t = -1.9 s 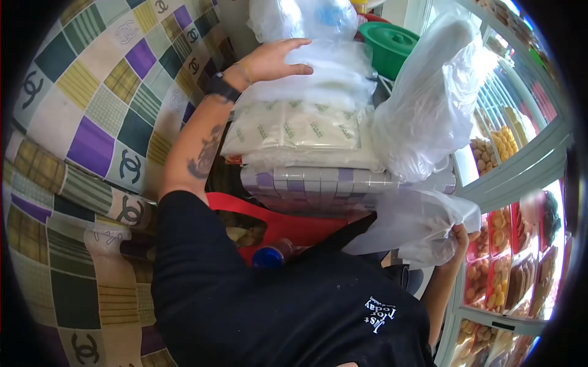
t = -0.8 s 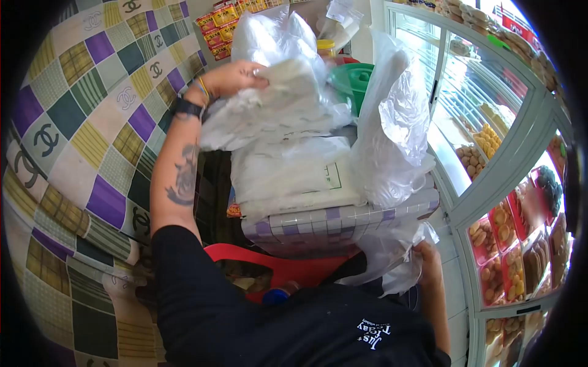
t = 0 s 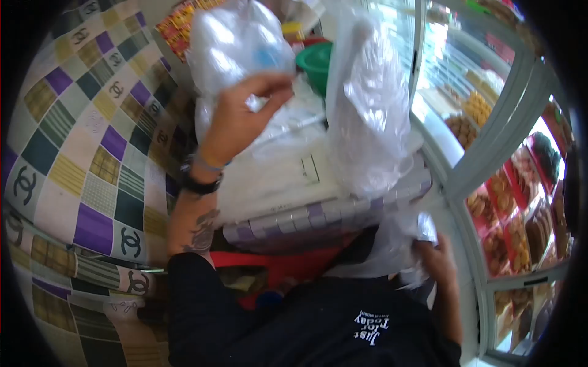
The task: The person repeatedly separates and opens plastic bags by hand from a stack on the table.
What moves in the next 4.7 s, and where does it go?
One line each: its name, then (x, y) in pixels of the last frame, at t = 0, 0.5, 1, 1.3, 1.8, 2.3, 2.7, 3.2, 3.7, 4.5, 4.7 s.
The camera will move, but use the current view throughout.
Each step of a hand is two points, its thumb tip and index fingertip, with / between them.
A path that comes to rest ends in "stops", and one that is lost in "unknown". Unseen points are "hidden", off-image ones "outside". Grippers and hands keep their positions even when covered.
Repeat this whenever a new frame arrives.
bunch of clear plastic bags: (397, 246) (470, 265) (416, 247) (400, 247) (444, 232) (438, 241) (421, 233) (410, 251) (407, 249) (429, 270) (447, 263)
left hand: (288, 104)/(287, 85) (345, 275)/(377, 236) (351, 252)/(348, 159) (403, 267)/(404, 191) (401, 223)/(410, 209) (429, 232)/(430, 220) (415, 228)/(416, 216) (416, 229)/(416, 227) (402, 228)/(404, 230) (427, 249)/(419, 249) (451, 234)/(447, 235)
right hand: (420, 243)/(419, 229) (401, 261)/(395, 239) (404, 251)/(406, 227) (420, 240)/(427, 211) (492, 226)/(488, 219) (408, 261)/(425, 250) (398, 253)/(416, 243) (424, 239)/(422, 240) (427, 246)/(425, 248) (445, 275)/(441, 271) (455, 241)/(453, 241)

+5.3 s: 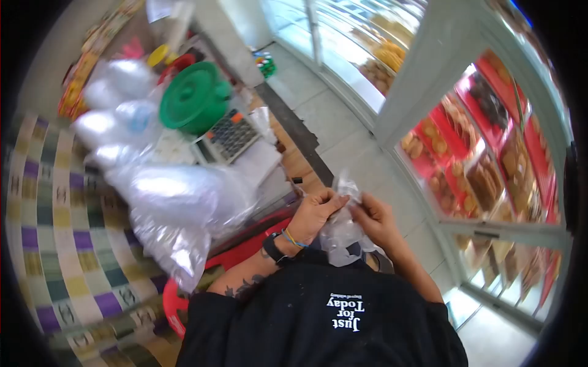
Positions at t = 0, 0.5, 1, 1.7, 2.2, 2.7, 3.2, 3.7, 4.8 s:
bunch of clear plastic bags: (343, 227) (281, 251) (242, 268) (160, 226) (171, 184) (151, 173) (262, 158) (196, 131) (175, 163)
left hand: (344, 200)/(341, 207) (244, 255)/(248, 271) (196, 310)/(159, 295) (138, 266)/(137, 254) (146, 244)/(155, 236) (117, 245)/(116, 236) (201, 226)/(202, 226) (162, 161)/(116, 155) (132, 186)/(146, 192)
right hand: (353, 207)/(359, 213) (308, 270)/(289, 254) (261, 287)/(263, 273) (178, 169)/(176, 186) (161, 113)/(180, 134) (143, 116)/(132, 138) (208, 150)/(212, 156) (156, 92)/(162, 111) (167, 109)/(169, 122)

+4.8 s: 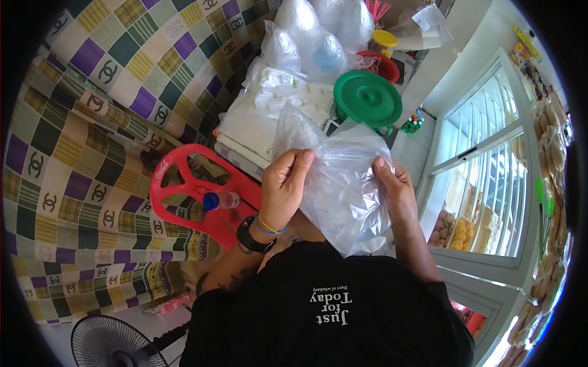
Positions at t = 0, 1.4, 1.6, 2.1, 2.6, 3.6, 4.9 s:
bunch of clear plastic bags: (345, 188) (315, 182) (307, 193) (307, 198) (316, 200) (322, 180) (330, 225)
left hand: (310, 154)/(309, 165) (281, 156)/(274, 138) (280, 166)/(275, 153) (270, 161)/(275, 168) (289, 155)/(288, 158) (240, 118)/(254, 116) (310, 204)/(305, 189)
right hand: (378, 162)/(366, 158) (338, 173)/(329, 148) (327, 187)/(323, 170) (335, 180)/(328, 165) (321, 193)/(321, 186) (361, 168)/(339, 160) (339, 209)/(340, 170)

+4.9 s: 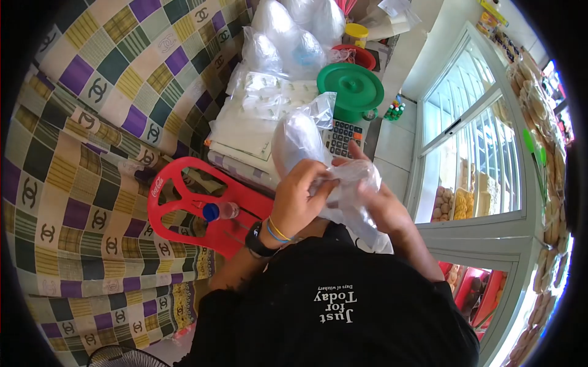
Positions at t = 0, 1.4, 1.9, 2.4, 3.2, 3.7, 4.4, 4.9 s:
bunch of clear plastic bags: (356, 197) (320, 203) (344, 183) (348, 180) (371, 182) (357, 156) (375, 188) (349, 150)
left hand: (333, 182)/(326, 168) (295, 159)/(296, 164) (246, 134)/(255, 144) (273, 152)/(269, 156) (367, 178)/(365, 156) (320, 132)/(334, 136) (366, 184)/(356, 155) (340, 158)/(326, 142)
right hand: (364, 177)/(353, 147) (341, 181)/(338, 168) (394, 159)/(369, 143) (331, 157)/(325, 156) (385, 156)/(394, 122) (386, 154)/(379, 152) (374, 159)/(360, 132) (365, 151)/(357, 138)

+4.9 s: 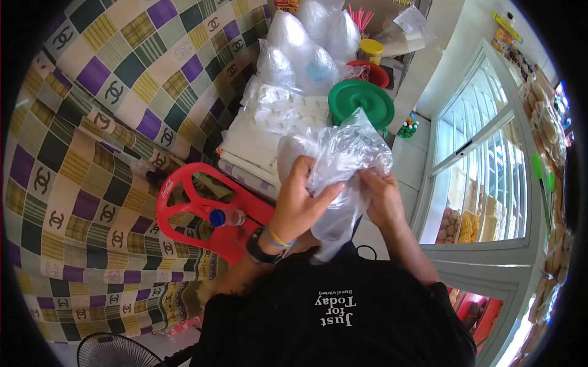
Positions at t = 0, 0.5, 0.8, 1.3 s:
bunch of clear plastic bags: (345, 174) (340, 149) (331, 181) (326, 194)
left hand: (334, 182)/(321, 166) (292, 140)/(287, 127) (276, 159)/(286, 166) (270, 161)/(284, 187)
right hand: (362, 175)/(355, 161) (375, 166)/(371, 153) (373, 188)/(370, 166) (353, 177)/(334, 173)

